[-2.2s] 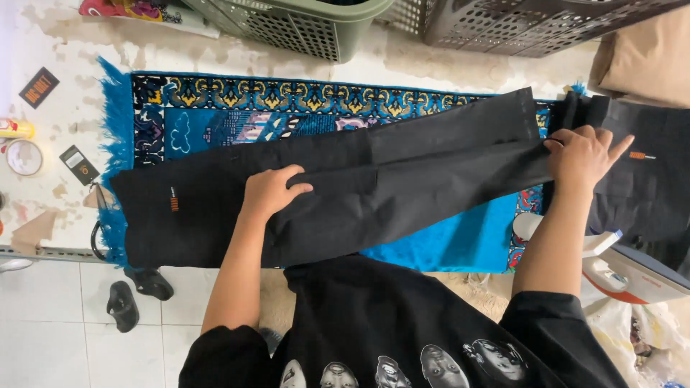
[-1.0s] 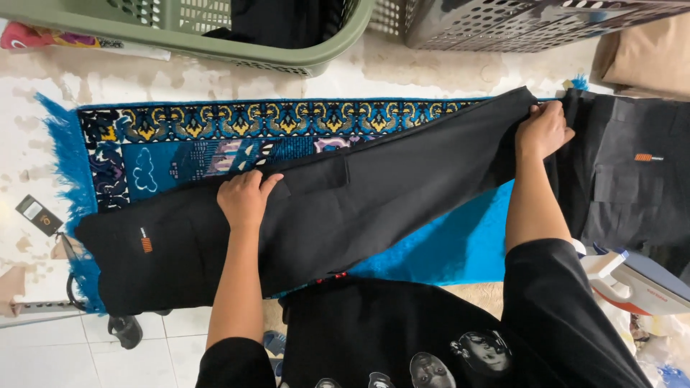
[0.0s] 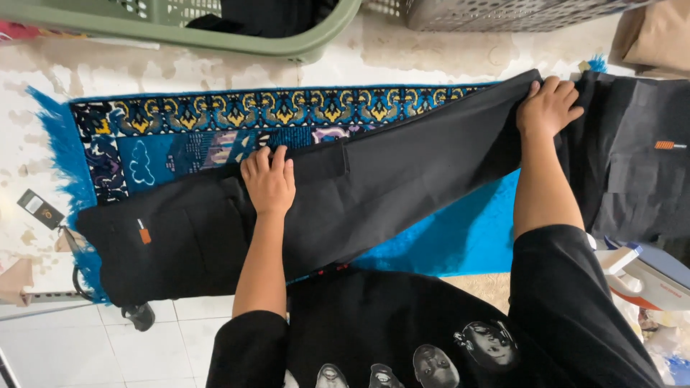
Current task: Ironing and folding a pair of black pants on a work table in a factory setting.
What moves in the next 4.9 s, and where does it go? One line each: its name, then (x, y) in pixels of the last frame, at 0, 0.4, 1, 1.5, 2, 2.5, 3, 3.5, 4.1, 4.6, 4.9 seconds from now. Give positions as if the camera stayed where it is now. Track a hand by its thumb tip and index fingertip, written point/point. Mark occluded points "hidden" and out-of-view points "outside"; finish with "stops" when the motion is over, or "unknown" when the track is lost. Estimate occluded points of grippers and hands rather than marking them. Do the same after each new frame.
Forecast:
black cargo pants: (315, 207) (323, 204) (322, 209) (316, 223) (308, 222) (312, 220) (310, 231) (313, 219) (305, 241) (310, 229) (298, 232)
left hand: (289, 161)/(283, 150) (341, 256)/(322, 230) (231, 278)/(223, 283) (188, 294)/(190, 294) (306, 272)/(294, 264) (282, 258)/(278, 254) (281, 275)/(280, 254) (291, 290)/(282, 289) (214, 289)/(207, 282) (165, 288)/(176, 271) (140, 303)/(159, 278)
right hand: (539, 82)/(551, 88) (498, 133)/(523, 112) (366, 262)/(361, 241) (343, 279)/(341, 273) (345, 287)/(341, 280) (311, 281)/(315, 262) (308, 317)/(303, 308) (334, 303)/(310, 282) (314, 316)/(294, 311) (392, 236)/(370, 222) (429, 216)/(411, 201)

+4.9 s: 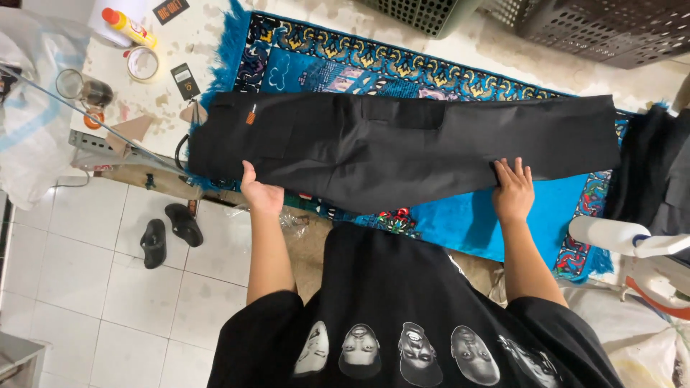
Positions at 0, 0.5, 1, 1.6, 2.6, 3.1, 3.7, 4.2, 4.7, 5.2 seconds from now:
black cargo pants: (394, 149) (358, 184) (392, 114) (388, 119) (361, 147) (360, 138) (367, 150) (361, 153) (374, 164) (383, 169)
left hand: (246, 158)/(261, 152) (156, 152)/(182, 137) (227, 17)/(198, 44) (261, 106)/(262, 119) (198, 136)/(162, 146) (190, 90)/(168, 87) (316, 100)/(330, 87) (326, 132)/(319, 125) (351, 168)/(365, 148) (353, 168)/(360, 145)
right hand: (502, 177)/(491, 158) (533, 216)/(524, 198) (509, 121)/(530, 100) (548, 201)/(541, 216) (533, 232)/(566, 227) (455, 179)/(482, 168) (402, 124)/(402, 102) (381, 159)/(369, 130) (412, 157)/(419, 134) (535, 185)/(523, 166)

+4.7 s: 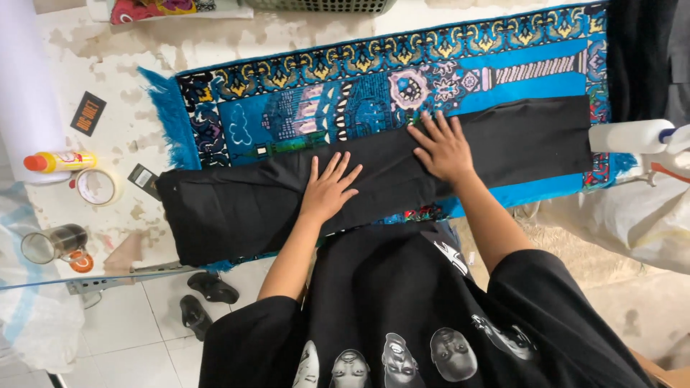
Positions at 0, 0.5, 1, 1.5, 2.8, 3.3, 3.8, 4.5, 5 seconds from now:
black cargo pants: (377, 178) (387, 176) (394, 170) (390, 174) (396, 171) (388, 168) (380, 177) (315, 199) (310, 192)
left hand: (358, 191)/(362, 166) (360, 192)/(356, 165) (343, 177)/(316, 160) (343, 179)/(318, 160) (411, 170)/(396, 141) (411, 178)/(390, 148) (374, 184)/(367, 162) (354, 183)/(344, 165) (329, 195)/(304, 178)
right hand: (411, 153)/(407, 127) (535, 120)/(517, 106) (437, 150)/(428, 127) (557, 115)/(567, 89) (478, 135)/(481, 108) (553, 117)/(600, 90) (579, 103)/(595, 104) (383, 160)/(379, 148) (414, 162)/(421, 133)

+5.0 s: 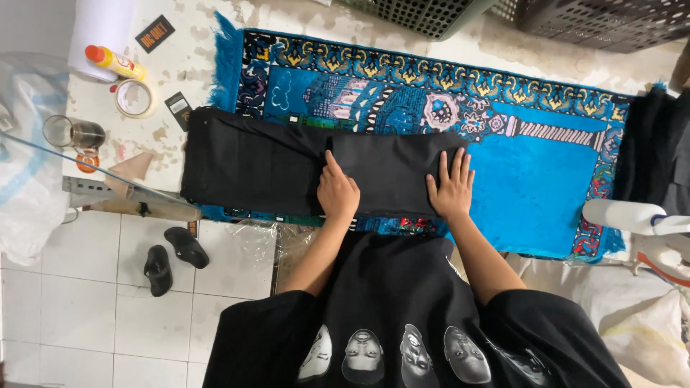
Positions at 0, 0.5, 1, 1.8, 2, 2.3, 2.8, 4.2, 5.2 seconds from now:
black cargo pants: (326, 170) (326, 171) (325, 169) (327, 169) (328, 169) (341, 171) (340, 173) (329, 169) (328, 172)
white spray bottle: (632, 217) (632, 217) (632, 217) (632, 217) (632, 217) (632, 217) (634, 216) (400, 248) (461, 257)
left hand: (343, 177)/(327, 153) (365, 181)/(357, 152) (365, 179)/(356, 152) (370, 189)/(368, 160) (369, 187)/(366, 161) (420, 213)/(428, 189) (432, 215)/(435, 192) (346, 211)/(335, 207) (337, 214)/(331, 210)
right hand: (428, 177)/(443, 153) (422, 185)/(442, 159) (422, 179)/(431, 169) (419, 208)/(433, 180) (433, 228)/(431, 209) (537, 243)/(564, 237) (658, 210)/outside (394, 250)/(395, 234) (445, 256)/(454, 246)

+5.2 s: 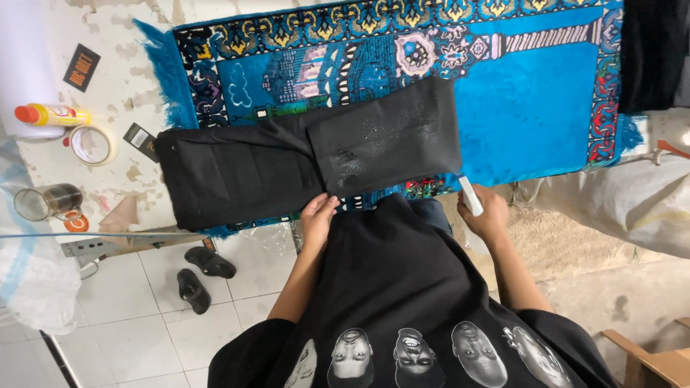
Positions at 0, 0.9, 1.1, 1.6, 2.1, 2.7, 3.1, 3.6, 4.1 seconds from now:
black cargo pants: (313, 158) (311, 158) (312, 159) (309, 159) (307, 163) (296, 165) (303, 164) (296, 157) (296, 157)
white spray bottle: (472, 202) (489, 177) (496, 167) (572, 112) (567, 116) stops
white and orange iron: (675, 135) (675, 135) (675, 135) (675, 135) (675, 135) (675, 135) (675, 135) outside (677, 185)
left hand: (336, 197)/(329, 194) (380, 194)/(368, 180) (431, 181)/(435, 161) (450, 108)/(441, 105) (442, 80)/(425, 86) (431, 75)/(431, 64) (471, 121)/(460, 95) (458, 180)/(447, 154) (405, 181)/(392, 161)
right hand: (456, 206)/(462, 194) (474, 173)/(476, 159) (486, 158)/(488, 146) (579, 105)/(613, 81) (487, 183)/(486, 164) (451, 189)/(443, 158) (594, 183)/(607, 178) outside outside

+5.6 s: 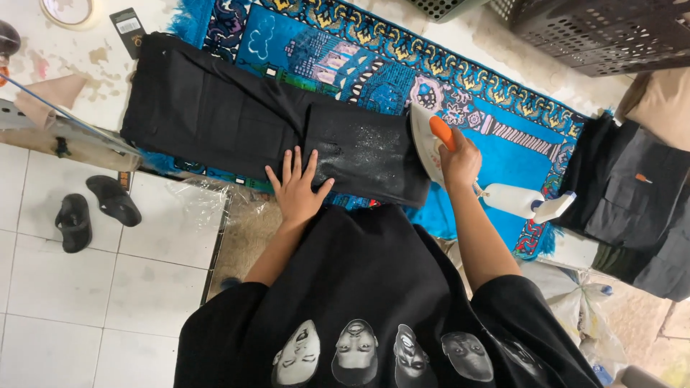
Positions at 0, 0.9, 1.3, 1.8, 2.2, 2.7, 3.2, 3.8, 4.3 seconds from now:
white and orange iron: (433, 142) (444, 141) (430, 189) (416, 163) (389, 146) (368, 145) (369, 137) (366, 137) (370, 169)
left hand: (333, 177)/(315, 151) (332, 178)/(315, 151) (332, 178)/(315, 151) (331, 178)/(314, 151) (325, 176)/(309, 150) (314, 169)/(303, 156) (312, 172)/(303, 165) stops
right hand: (440, 147)/(450, 129) (448, 144)/(460, 128) (433, 193)/(440, 174) (421, 164)/(426, 146) (395, 148)/(394, 128) (374, 144)/(377, 125) (375, 134)/(379, 117) (370, 140)/(373, 121) (377, 173)/(374, 156)

